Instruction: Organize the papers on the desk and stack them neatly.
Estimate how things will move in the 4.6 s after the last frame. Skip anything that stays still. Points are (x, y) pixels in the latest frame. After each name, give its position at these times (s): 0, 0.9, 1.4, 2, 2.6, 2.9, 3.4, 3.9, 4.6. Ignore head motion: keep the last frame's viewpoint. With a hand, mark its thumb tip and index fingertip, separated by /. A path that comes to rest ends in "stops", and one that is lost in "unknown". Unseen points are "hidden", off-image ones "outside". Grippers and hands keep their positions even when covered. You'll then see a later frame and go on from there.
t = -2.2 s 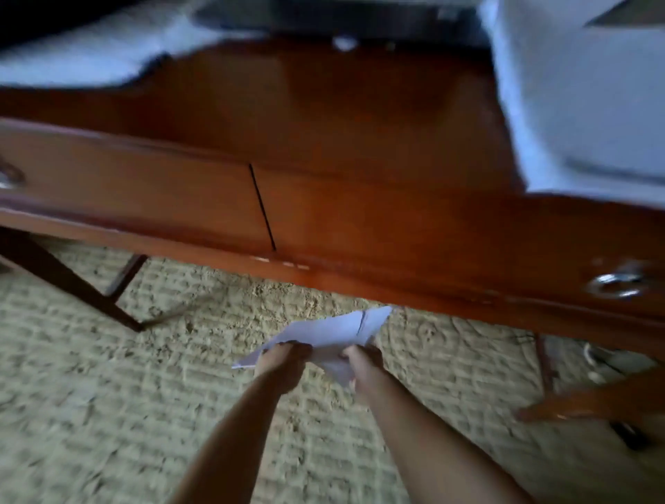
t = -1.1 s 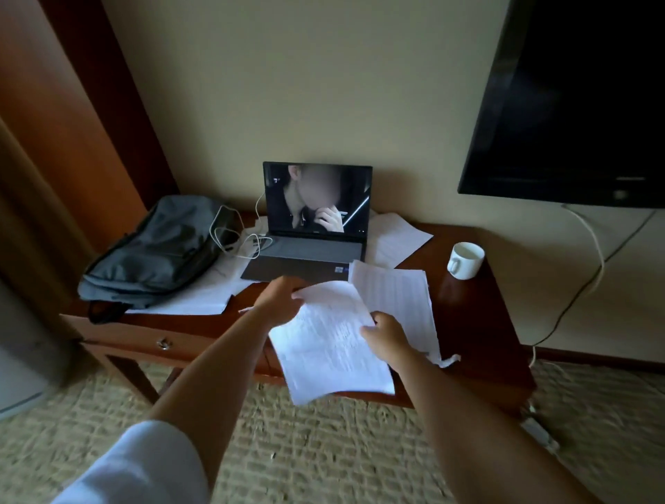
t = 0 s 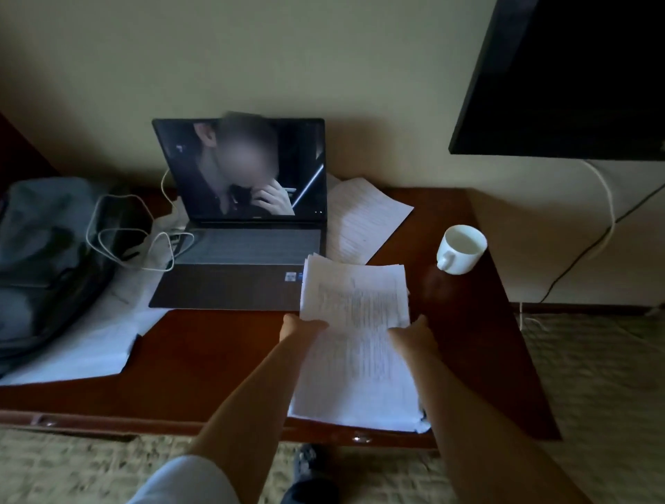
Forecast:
thick stack of printed papers: (355, 346) (355, 290) (374, 298) (385, 358) (382, 375) stops
thin bunch of printed sheets: (355, 341) (363, 311) (384, 317) (388, 359) hidden hidden hidden hidden hidden
paper sheets with lines of text: (362, 216) (362, 216) (362, 216) (362, 216) (362, 216) (357, 211) (355, 192) (389, 213) (391, 321)
left hand: (328, 324)/(308, 322) (313, 309)/(303, 301) (321, 313)/(327, 298) (337, 325)/(340, 330) (330, 266)/(340, 261) (320, 265)/(326, 265) (326, 273)/(324, 247) (345, 263)/(353, 251) (349, 357)/(357, 358)
right hand: (390, 334)/(409, 324) (422, 321)/(416, 292) (443, 321)/(458, 292) (420, 348)/(445, 325) (370, 265)/(382, 258) (355, 250)/(361, 257) (370, 229)/(368, 236) (402, 258)/(401, 261) (432, 364)/(432, 353)

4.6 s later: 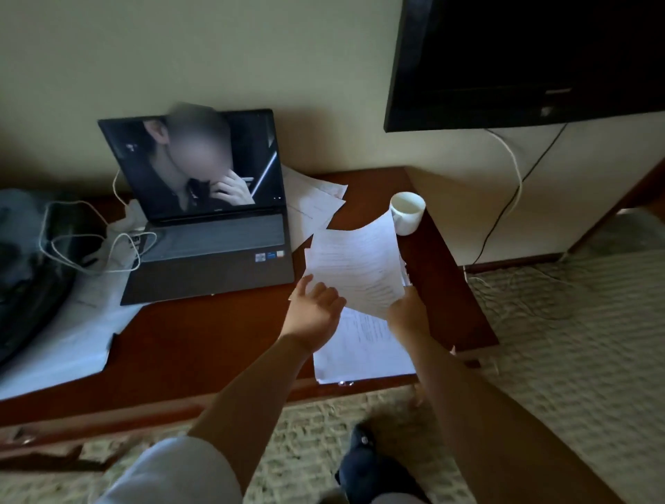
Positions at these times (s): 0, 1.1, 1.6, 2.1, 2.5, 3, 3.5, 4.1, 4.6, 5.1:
thick stack of printed papers: (362, 343) (353, 303) (341, 240) (344, 244) (351, 289) (358, 284) stops
paper sheets with lines of text: (356, 267) (369, 281) (362, 237) (363, 239) (364, 277) hidden hidden hidden hidden hidden
left hand: (326, 309)/(332, 309) (328, 300)/(321, 289) (313, 250)/(293, 230) (304, 255)/(301, 242) (314, 298)/(308, 282) (291, 268)/(293, 266) (155, 309)/(168, 305) (32, 354)/(42, 307) (22, 350)/(45, 320) (0, 365)/(19, 339)
right hand: (394, 302)/(394, 295) (398, 289)/(389, 274) (396, 240)/(407, 209) (399, 247)/(405, 217) (382, 290)/(388, 266) (343, 254)/(342, 241) (219, 289)/(211, 282) (102, 328)/(116, 330) unknown

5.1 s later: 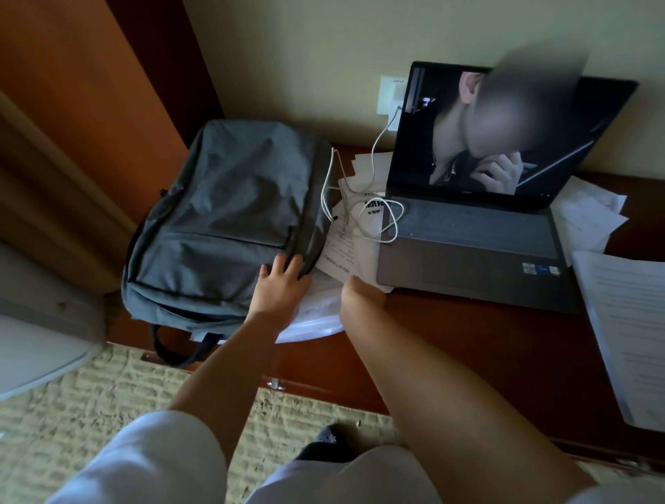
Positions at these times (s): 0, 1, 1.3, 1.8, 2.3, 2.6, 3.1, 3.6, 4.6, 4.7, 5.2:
bunch of papers with printed tables: (312, 314) (348, 352) (385, 377) (424, 361) (469, 260) (454, 306) (458, 278) (454, 296) (436, 283) (436, 284) (414, 285)
left hand: (275, 312)/(292, 291) (316, 323)/(327, 306) (331, 369)/(327, 355) (335, 371)/(317, 379) (374, 276)/(358, 262) (375, 294)/(369, 290) (369, 266)/(350, 262) (363, 264)/(350, 251) (350, 214)/(345, 219) (342, 218)/(342, 218) (329, 210)/(310, 201)
right hand: (360, 278)/(362, 288) (398, 366)/(394, 351) (449, 401)/(449, 390) (504, 397)/(505, 384) (523, 308)/(537, 297) (511, 317)/(522, 316) (516, 307)/(520, 285) (533, 305)/(543, 308) (541, 236)/(538, 236) (519, 227)/(531, 224) (448, 250)/(458, 255)

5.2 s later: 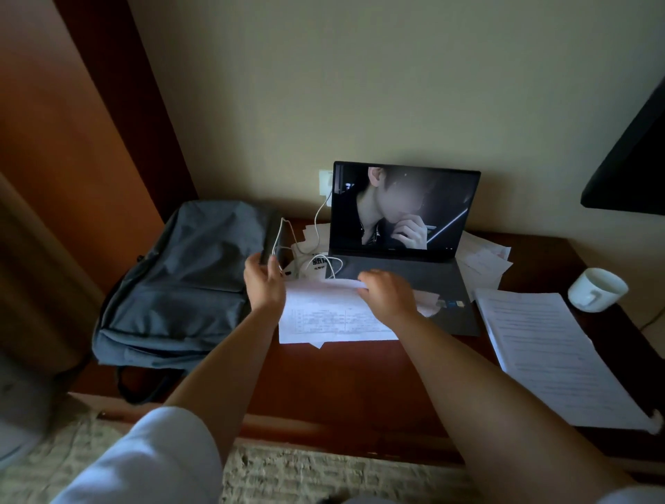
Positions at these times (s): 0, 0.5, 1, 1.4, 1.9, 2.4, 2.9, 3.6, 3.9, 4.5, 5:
bunch of papers with printed tables: (335, 310) (337, 336) (345, 343) (345, 349) (345, 350) (347, 351) (346, 281) (356, 289) (385, 280) (545, 352) (543, 356)
left hand: (270, 258)/(258, 254) (288, 329)/(288, 325) (287, 345)/(292, 338) (302, 345)/(293, 328) (308, 344)/(301, 332) (308, 343)/(303, 333) (306, 291)/(301, 278) (311, 291)/(315, 297) (340, 293)/(345, 304) (499, 339)/(501, 332) (499, 344)/(480, 338)
right hand: (361, 284)/(367, 287) (379, 313)/(373, 303) (403, 330)/(400, 331) (384, 352)/(401, 339) (381, 356)/(398, 345) (382, 348)/(407, 333) (385, 292)/(396, 281) (392, 296)/(403, 288) (419, 301)/(431, 289) (595, 346)/(601, 318) (586, 356)/(586, 345)

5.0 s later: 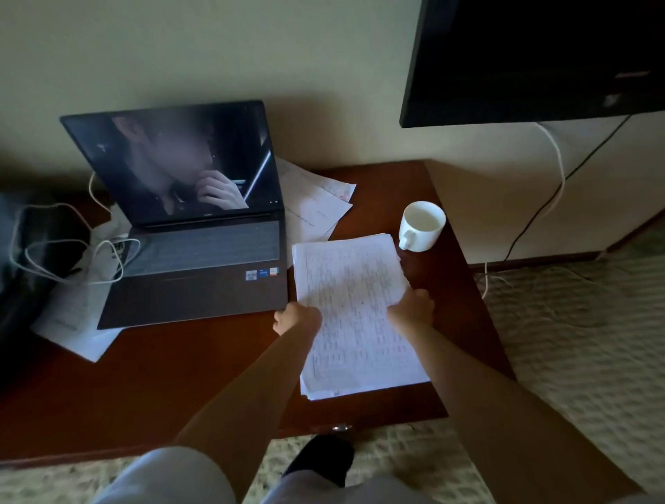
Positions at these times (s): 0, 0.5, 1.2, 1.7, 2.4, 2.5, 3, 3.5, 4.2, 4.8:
thick stack of printed papers: (359, 320) (359, 320) (343, 263) (343, 258) (358, 317) stops
bunch of papers with printed tables: (355, 314) (360, 318) (343, 265) (343, 259) (357, 317) (357, 319) hidden hidden hidden hidden
left hand: (306, 312)/(295, 306) (328, 318)/(320, 309) (301, 279)/(282, 261) (305, 266)/(288, 252) (316, 298)/(320, 297) (310, 308)/(314, 305) (273, 345)/(275, 329) (195, 330)/(203, 322) (271, 301)/(282, 270) (295, 256)/(295, 254)
right hand: (396, 307)/(405, 292) (387, 305)/(397, 291) (389, 278)/(393, 258) (393, 277)/(414, 239) (398, 304)/(411, 276) (397, 310)/(413, 279) (350, 333)/(362, 300) (254, 327)/(260, 293) (302, 256)/(305, 256) (304, 227)/(317, 232)

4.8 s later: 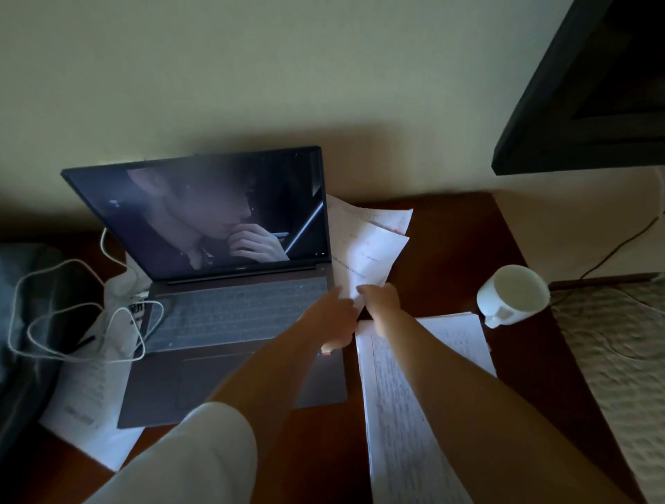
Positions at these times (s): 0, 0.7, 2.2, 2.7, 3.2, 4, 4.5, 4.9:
thick stack of printed papers: (416, 405) (416, 405) (416, 405) (416, 405) (416, 405) (416, 405) (416, 405) (436, 434)
papers with red-marked cover sheet: (364, 247) (394, 250) (411, 474) (399, 427) (376, 403) (429, 434) (448, 437) (453, 454)
left hand: (349, 325)/(346, 317) (348, 363)/(327, 329) (353, 428)/(352, 416) (346, 376)/(355, 343) (354, 347)/(359, 315) (355, 384)/(362, 372) (388, 414)/(374, 383) (395, 421)/(372, 405)
right hand: (359, 289)/(371, 289) (426, 290)/(431, 283) (480, 451)/(491, 420) unknown

